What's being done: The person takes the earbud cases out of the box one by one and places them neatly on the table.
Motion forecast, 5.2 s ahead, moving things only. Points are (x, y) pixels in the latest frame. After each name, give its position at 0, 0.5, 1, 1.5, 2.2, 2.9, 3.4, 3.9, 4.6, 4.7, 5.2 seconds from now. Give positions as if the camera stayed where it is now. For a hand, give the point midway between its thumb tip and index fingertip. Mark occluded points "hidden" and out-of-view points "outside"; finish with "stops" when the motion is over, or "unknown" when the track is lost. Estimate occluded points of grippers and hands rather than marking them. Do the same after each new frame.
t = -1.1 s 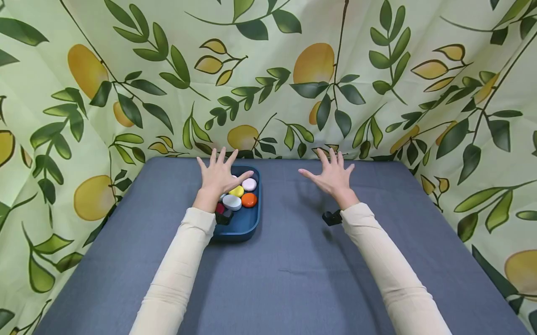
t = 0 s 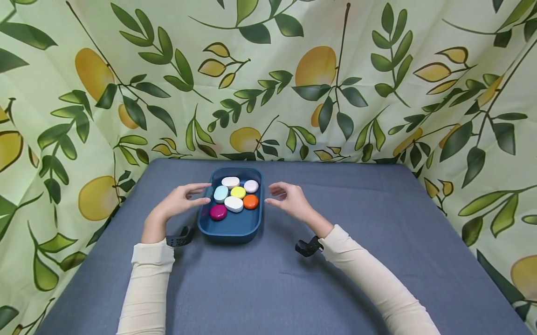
white oval earbud case: (234, 204) (234, 204) (234, 204) (232, 204) (231, 201) (257, 193) (278, 189) stops
left hand: (210, 193) (208, 205) stops
right hand: (269, 195) (242, 204) (235, 203) (234, 205) (232, 203) (261, 192) (282, 189) (283, 191) (283, 190) (283, 188) (274, 187)

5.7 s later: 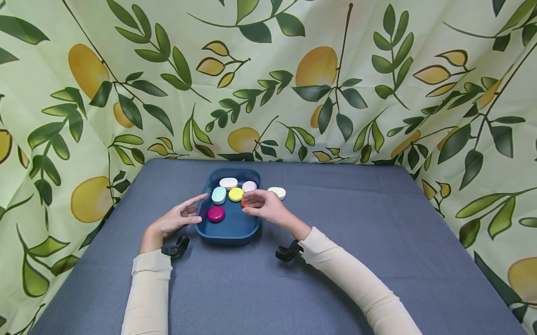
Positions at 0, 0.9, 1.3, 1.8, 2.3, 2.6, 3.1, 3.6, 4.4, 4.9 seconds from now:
magenta round earbud case: (216, 214) (216, 214) (216, 214) (216, 213) (216, 213) (217, 212) (220, 211) (237, 205) (270, 190) (289, 188)
right hand: (244, 205) (218, 213) (217, 212) (216, 215) (216, 213) (216, 213) (220, 212) (239, 206) (274, 191) (293, 189)

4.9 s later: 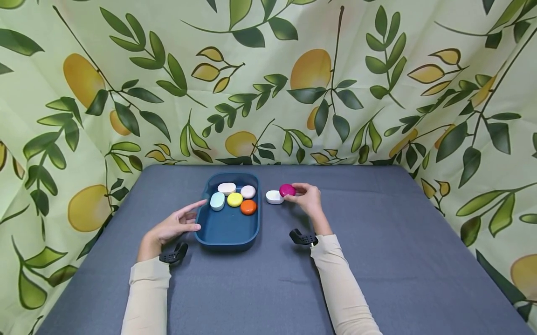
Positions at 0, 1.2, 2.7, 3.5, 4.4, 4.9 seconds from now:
right hand: (291, 191) (297, 197) (251, 181) (232, 197) (232, 207) (230, 205)

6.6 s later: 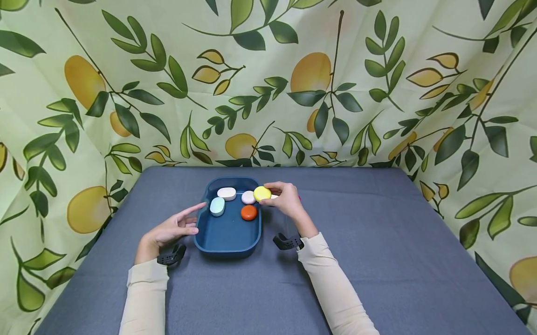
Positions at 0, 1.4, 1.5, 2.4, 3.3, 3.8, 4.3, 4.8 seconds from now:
yellow round earbud case: (263, 195) (305, 194) (308, 194) (309, 199) stops
right hand: (264, 195) (310, 194) (311, 194) (313, 199) (314, 192) (294, 188) (266, 182) (234, 185)

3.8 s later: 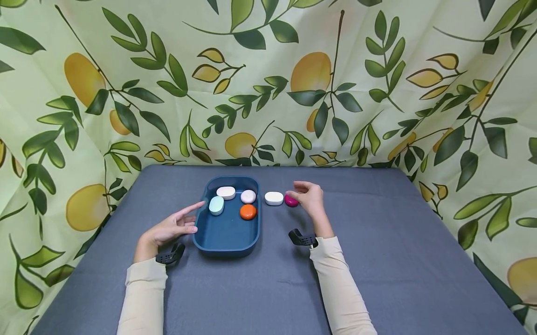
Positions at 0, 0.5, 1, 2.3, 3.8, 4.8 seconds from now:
pale pink oval earbud case: (226, 193) (226, 193) (226, 193) (225, 193) (227, 190) (261, 195)
right hand: (293, 188) (265, 182) (233, 184) (228, 195) (230, 191) (266, 196)

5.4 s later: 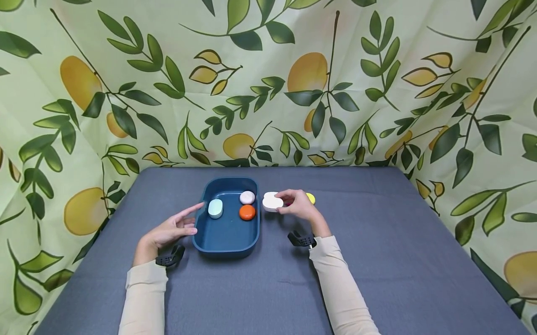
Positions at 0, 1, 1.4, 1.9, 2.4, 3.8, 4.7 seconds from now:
pale lilac round earbud case: (247, 197) (247, 197) (247, 197) (247, 197) (247, 197) (235, 200) (232, 201)
right hand: (279, 205) (279, 214) (279, 213) (277, 199) (252, 186) (235, 195) (232, 202)

